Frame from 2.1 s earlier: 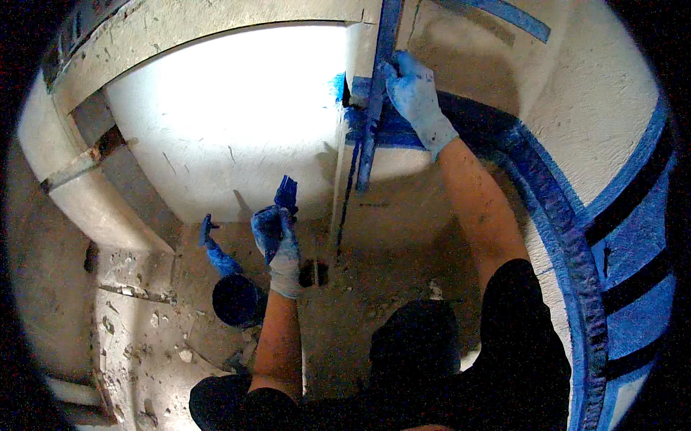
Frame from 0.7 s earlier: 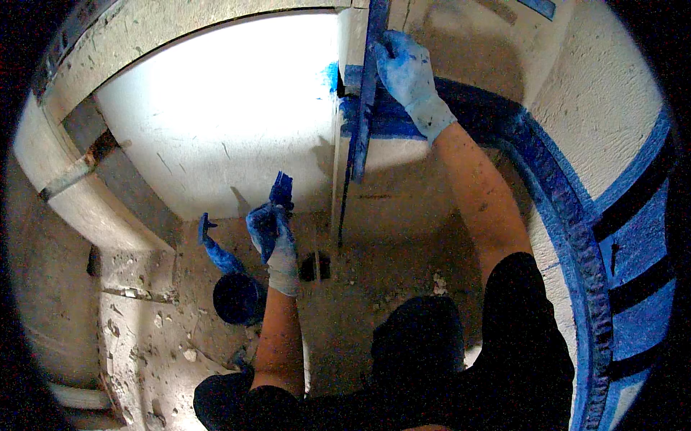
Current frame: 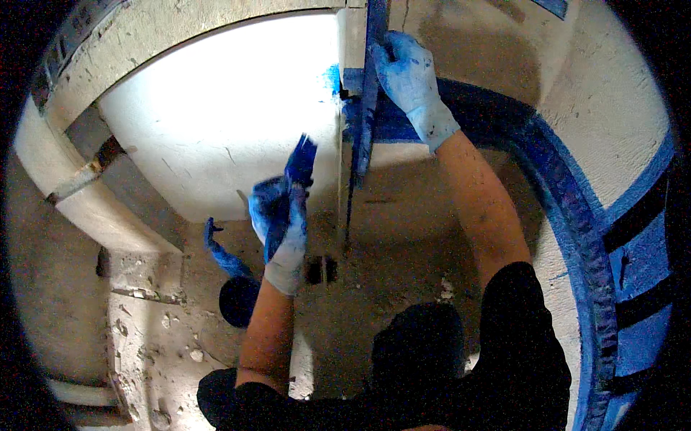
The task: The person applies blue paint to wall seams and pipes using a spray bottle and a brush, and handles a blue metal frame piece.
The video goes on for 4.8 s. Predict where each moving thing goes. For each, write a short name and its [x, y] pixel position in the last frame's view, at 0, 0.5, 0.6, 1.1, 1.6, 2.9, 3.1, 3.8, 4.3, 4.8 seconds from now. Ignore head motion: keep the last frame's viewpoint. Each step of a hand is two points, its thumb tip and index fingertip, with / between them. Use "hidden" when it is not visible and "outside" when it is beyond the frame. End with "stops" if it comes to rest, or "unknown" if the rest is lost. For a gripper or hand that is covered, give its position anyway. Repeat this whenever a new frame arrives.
paintbrush coated in blue paint: [294, 181] [311, 10] [305, 13] [292, 29] [279, 36] [352, 82] [350, 121] [314, 268] [303, 246] [395, 16]
blue L-shaped metal square: [374, 48] [371, 37] [371, 38] [369, 45] [375, 48] [374, 46] [374, 46] [287, 157] [199, 136] [81, 218]
left hand: [298, 188]/[287, 187] outside [338, 1]/outside [324, 11]/[305, 5] [321, 14]/[304, 8] [367, 88]/[355, 77] [361, 118]/[352, 108] [318, 279]/[317, 258] [268, 260]/[266, 253] [142, 235]/[130, 221]
right hand: [375, 46]/[381, 41] [375, 50]/[377, 44] [375, 50]/[375, 44] [373, 52]/[378, 47] [375, 51]/[381, 45] [374, 51]/[381, 45] [373, 50]/[380, 43] [301, 233]/[304, 219] [297, 247]/[297, 240] [425, 40]/[426, 24]

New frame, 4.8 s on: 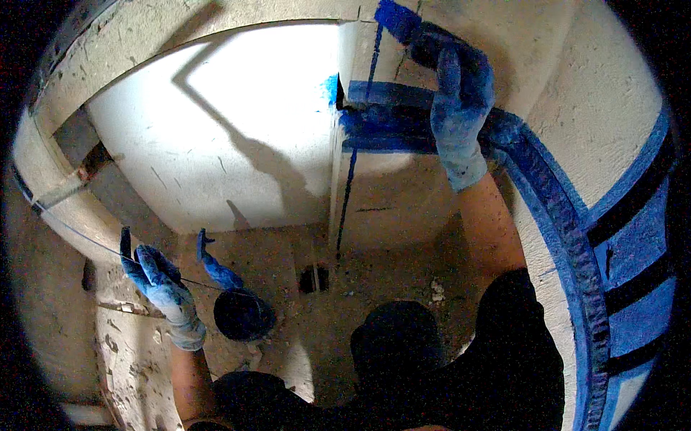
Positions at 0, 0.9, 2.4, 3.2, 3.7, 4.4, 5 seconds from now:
paintbrush coated in blue paint: [412, 32] [378, 100] [386, 83] [383, 79] [373, 162] [358, 168] [351, 198]
blue L-shaped metal square: [70, 228] [85, 247] [98, 243] [100, 244] [99, 245] [108, 265] [110, 269]
left hand: [137, 248]/[122, 232] [140, 250]/[136, 233] [150, 247]/[146, 230] [153, 246]/[150, 231] [152, 254]/[146, 236] [159, 279]/[160, 270] [156, 282]/[157, 273]
right hand: [438, 58]/[440, 43] [394, 106]/[391, 93] [404, 103]/[404, 95] [405, 87]/[406, 75] [399, 176]/[391, 158] [371, 188]/[364, 177] [356, 226]/[350, 215]

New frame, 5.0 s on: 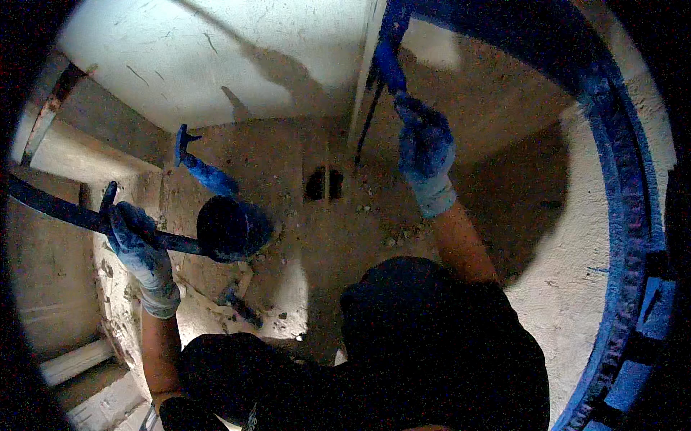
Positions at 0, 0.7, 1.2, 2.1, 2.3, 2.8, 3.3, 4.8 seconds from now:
paintbrush coated in blue paint: [397, 86] [393, 97] [376, 119] [215, 228] [220, 228] [233, 229] [271, 209] [361, 172]
blue L-shaped metal square: [63, 210] [60, 214] [64, 215] [121, 244] [164, 255] [177, 272] stops
small dark paint bucket: [233, 228] [233, 228] [233, 228] [233, 228] [233, 228] [233, 228] [255, 213] [262, 205]
left hand: [112, 211]/[115, 198] [112, 211]/[113, 192] [115, 218]/[119, 200] [138, 264]/[145, 259] [181, 269]/[190, 262] [214, 244]/[206, 240] [235, 224]/[234, 219] [234, 223]/[234, 212]
right hand: [398, 128]/[391, 111] [389, 133]/[387, 118] [378, 157]/[376, 142] [217, 240]/[217, 232] [238, 232]/[237, 225] [233, 231]/[234, 222] [275, 213]/[273, 209] [363, 186]/[361, 177]

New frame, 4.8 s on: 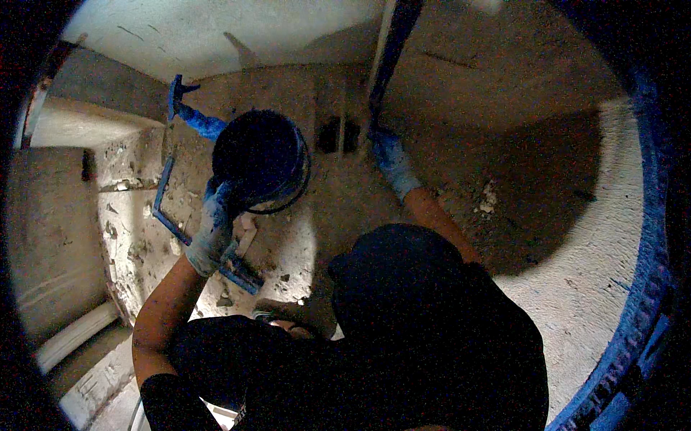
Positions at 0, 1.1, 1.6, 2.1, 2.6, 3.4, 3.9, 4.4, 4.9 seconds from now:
paintbrush coated in blue paint: [375, 127] [377, 120] [375, 118] [406, 50] outside [341, 94] [330, 163] [324, 207] [321, 236]
blue L-shaped metal square: [175, 230] [175, 230] [175, 230] [175, 230] [175, 230] [175, 230] [175, 230] [187, 237] [134, 291]
small dark paint bucket: [260, 162] [255, 167] [255, 167] [254, 169] [268, 165] [290, 196] [308, 219] stops
left hand: [229, 183]/[230, 171] [226, 190]/[228, 178] [226, 187]/[229, 175] [228, 187]/[232, 175] [240, 182]/[240, 167] [270, 202]/[278, 191] [250, 218]/[241, 206] [207, 252]/[201, 251] [145, 339]/[150, 332]
right hand: [376, 143]/[374, 133] [376, 139]/[374, 128] [374, 132]/[373, 121] [404, 93]/[393, 75] [448, 42]/[431, 25] [385, 106]/[368, 97] [334, 223]/[334, 221] [344, 232]/[340, 229] [320, 242]/[319, 229]

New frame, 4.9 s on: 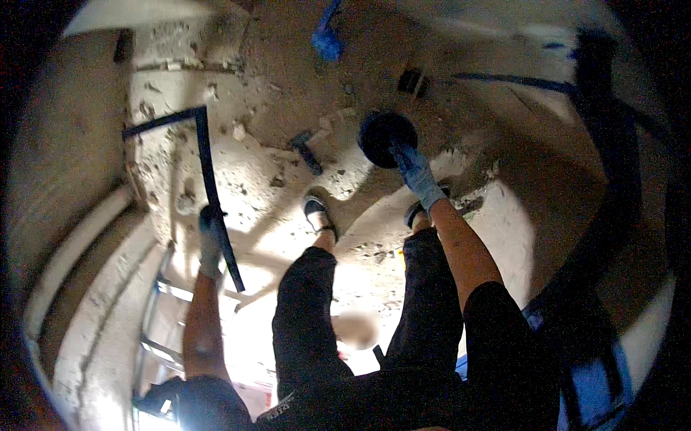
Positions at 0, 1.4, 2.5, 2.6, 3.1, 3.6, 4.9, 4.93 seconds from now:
paintbrush coated in blue paint: [397, 153] [417, 220] [414, 226] [412, 225] [409, 227] [407, 221] [407, 230] [411, 234]
right hand: [397, 157]/[396, 148] [431, 228]/[425, 210] [421, 238]/[421, 223] [419, 236]/[418, 222] [413, 239]/[414, 220] [411, 238]/[411, 218] [407, 249]/[409, 231] [411, 252]/[413, 235]

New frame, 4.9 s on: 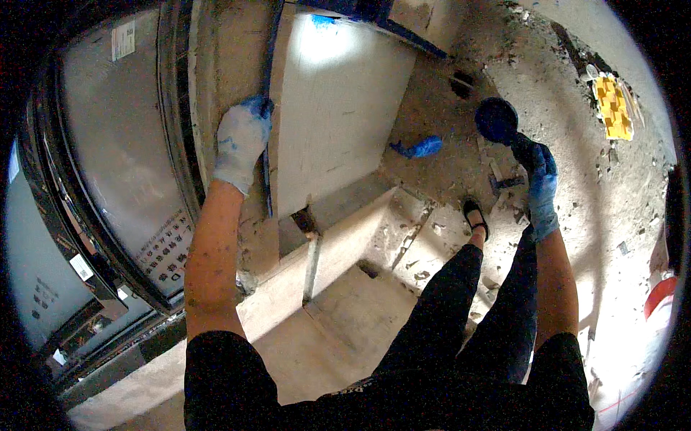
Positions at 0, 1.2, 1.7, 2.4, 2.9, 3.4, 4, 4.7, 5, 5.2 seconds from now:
paintbrush coated in blue paint: [521, 147] [314, 13] [308, 16] outside [340, 9] [302, 63] [295, 133] [327, 185] [352, 210] [365, 228]
blue L-shaped metal square: [269, 59] [273, 62] [273, 64] [275, 60] [274, 64] [273, 75] [271, 83] [265, 96] [260, 109] [257, 130]
left hand: [268, 105]/[263, 108] [273, 108]/[269, 114] [276, 109]/[270, 115] [274, 113]/[267, 115] [272, 111]/[265, 116] [272, 109]/[265, 111] [271, 109]/[265, 106] [267, 112]/[262, 110] [258, 168]/[254, 165] [257, 191]/[255, 187]
right hand: [536, 150]/[525, 143] outside outside outside outside [326, 58]/[314, 56] [316, 131]/[304, 131] [347, 188]/[338, 186] [373, 217]/[363, 212] [389, 234]/[376, 228]

